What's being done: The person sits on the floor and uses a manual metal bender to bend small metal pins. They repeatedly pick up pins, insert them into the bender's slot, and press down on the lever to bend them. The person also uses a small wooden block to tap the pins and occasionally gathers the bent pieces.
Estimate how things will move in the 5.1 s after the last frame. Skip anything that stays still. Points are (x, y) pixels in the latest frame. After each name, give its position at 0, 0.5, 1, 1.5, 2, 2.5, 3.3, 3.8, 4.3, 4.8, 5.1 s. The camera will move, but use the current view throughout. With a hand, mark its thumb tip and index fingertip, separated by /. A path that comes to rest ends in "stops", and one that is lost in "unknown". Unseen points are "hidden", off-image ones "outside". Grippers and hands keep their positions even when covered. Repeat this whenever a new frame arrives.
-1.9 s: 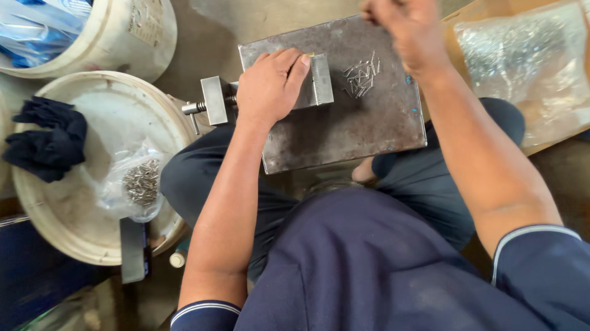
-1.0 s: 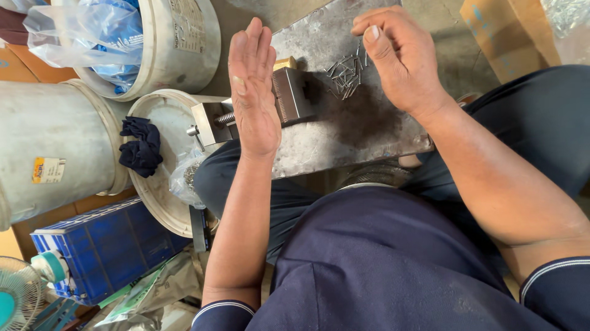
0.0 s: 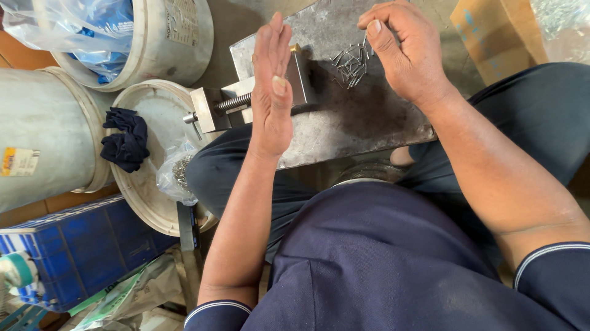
steel vise screw with T-handle: (191, 119) (191, 119) (191, 119) (180, 120) (164, 122) (180, 110) stops
left hand: (279, 86)/(264, 31) (142, 165)/(140, 136) (149, 110)/(153, 92) (133, 116)/(143, 89) (107, 115)/(139, 89) (188, 92)/(187, 84) (166, 108)/(184, 105) (159, 101)/(174, 98) (178, 105)/(194, 118) (164, 105)/(173, 101) (166, 107)/(176, 102)
right hand: (375, 27)/(368, 29) (386, 11)/(376, 18) (367, 18)/(357, 15) (235, 119)/(240, 47) (244, 122)/(247, 44) (296, 118)/(306, 42) (312, 127)/(326, 72) (309, 119)/(318, 68) (295, 148)/(284, 133) (280, 147)/(276, 133) (280, 149)/(277, 135)

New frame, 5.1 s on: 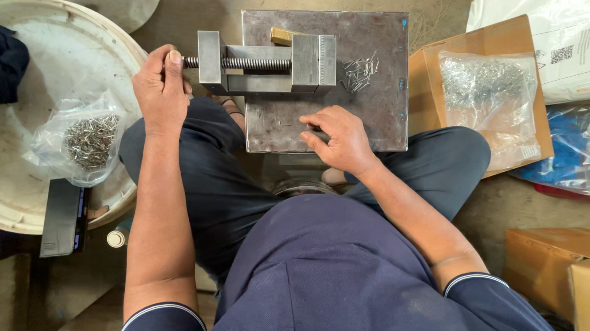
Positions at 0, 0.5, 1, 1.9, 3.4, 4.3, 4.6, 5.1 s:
steel vise screw with T-handle: (186, 63) (153, 74) stops
bunch of bent metal pins: (322, 60) (322, 60) (322, 60) (291, 113) stops
left hand: (176, 52)/(183, 52) (143, 69)/(141, 63) (268, 86)/(315, 96) (258, 86)/(303, 95) (255, 87)/(299, 100) (253, 86)/(299, 98) (253, 85)/(301, 94) (252, 86)/(303, 93)
right hand: (303, 135)/(305, 121) (325, 124)/(329, 102) (304, 115)/(302, 29) (304, 122)/(294, 58) (293, 63)/(295, 49) (309, 87)/(291, 76) (307, 108)/(295, 96) (329, 117)/(327, 109)

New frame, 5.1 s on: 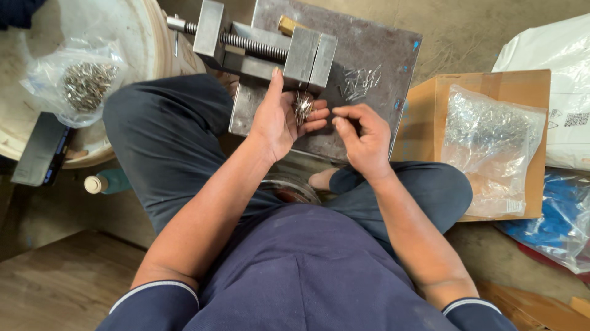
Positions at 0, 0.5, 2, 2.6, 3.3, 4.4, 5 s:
bunch of bent metal pins: (302, 107) (302, 108) (309, 135) (278, 166) (286, 159) (105, 104) hidden
single bent metal pin: hidden hidden hidden (287, 115) (279, 150) hidden hidden
left hand: (272, 70)/(318, 91) (272, 70)/(317, 93) (312, 118)/(317, 127) (283, 152)/(289, 158) (281, 133)/(293, 152) (63, 68)/(88, 85) (67, 97)/(85, 112)
right hand: (338, 119)/(338, 111) (334, 122)/(335, 114) (352, 114)/(353, 108) (293, 120)/(293, 118) (287, 149)/(285, 146) (375, 136)/(377, 135) (413, 108)/(413, 102)

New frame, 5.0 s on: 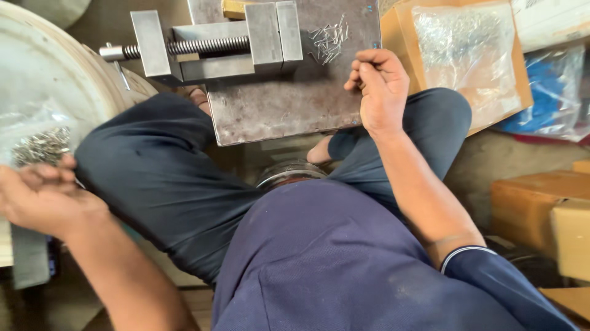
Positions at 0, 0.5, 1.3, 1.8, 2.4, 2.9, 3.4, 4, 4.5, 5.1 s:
steel vise screw with T-handle: (113, 53) (113, 53) (113, 53) (139, 55) (147, 57) (141, 51) stops
small pile of straight metal pins: (329, 40) (354, 45) (355, 64) (346, 65) stops
small metal pin: hidden hidden hidden (360, 25) (359, 35) (370, 38) (370, 32) (370, 31) (374, 25) (308, 26)
left hand: (4, 175)/(32, 183) (72, 135)/(86, 157) (117, 53)/(132, 61) (111, 39)/(103, 34) (166, 66)/(156, 54) (150, 58)/(134, 30) (146, 55)/(130, 37) (129, 50)/(135, 45) (146, 63)/(129, 53) (130, 56)/(120, 50)
right hand: (363, 63)/(360, 57) (323, 69)/(335, 21) (366, 77)/(373, 44) (376, 58)/(384, 32) (362, 25)/(366, 20) (375, 31)/(382, 32) (373, 36)/(378, 33) (372, 35)/(373, 30) (374, 32)/(378, 27) (311, 25)/(295, 10)

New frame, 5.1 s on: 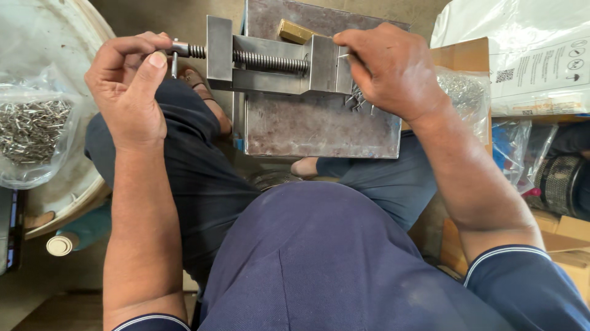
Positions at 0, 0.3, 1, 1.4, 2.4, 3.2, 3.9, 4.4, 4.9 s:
small metal pin: (372, 110) (372, 110) (377, 108) (341, 133) (344, 55) (346, 50) stops
small metal pin: (381, 92) (381, 92) (381, 92) (381, 92) (381, 92) (381, 92) (334, 128) (354, 59) (348, 52)
left hand: (159, 53)/(148, 45) (155, 61)/(145, 51) (291, 132)/(288, 125) (336, 132)/(334, 127) (320, 117)/(321, 120) (321, 120)/(311, 127) (339, 132)/(334, 130) (328, 124)/(329, 122) (330, 124)/(330, 122)
right hand: (351, 56)/(342, 40) (349, 65)/(334, 45) (379, 116)/(382, 111) (350, 129)/(348, 131) (348, 53)/(353, 51) (393, 98)/(395, 90) (345, 127)/(343, 128) (365, 62)/(370, 59) (357, 51)/(360, 47)

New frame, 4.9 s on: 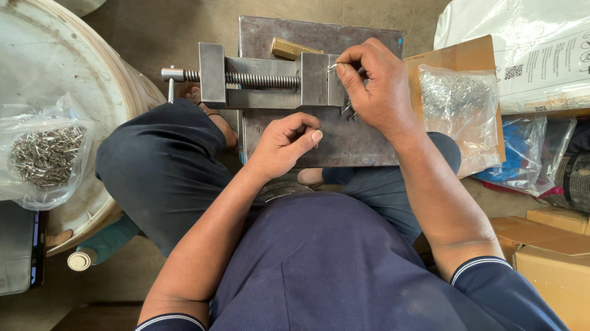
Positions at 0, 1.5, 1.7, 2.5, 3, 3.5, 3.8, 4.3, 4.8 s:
small pile of straight metal pins: (349, 110) (349, 110) (349, 110) (349, 110) (349, 110) (350, 103) (359, 103) (356, 124) (356, 124)
small metal pin: hidden (356, 100) (330, 123) (336, 61) (333, 59) (328, 62) (328, 62) hidden hidden
left hand: (319, 136)/(320, 133) (325, 140)/(323, 130) (331, 145)/(329, 135) (323, 138)/(322, 128) (325, 138)/(324, 128) (319, 138)/(319, 128) (318, 136)/(319, 127) (321, 138)/(320, 129) (321, 139)/(319, 131)
right hand: (339, 66)/(343, 62) (357, 102)/(361, 102) (332, 122)/(336, 120) (344, 59)/(349, 56) (338, 60)/(342, 57) (348, 111)/(351, 90) (326, 158)/(340, 116) (374, 137)/(373, 131) (364, 142)/(363, 138)

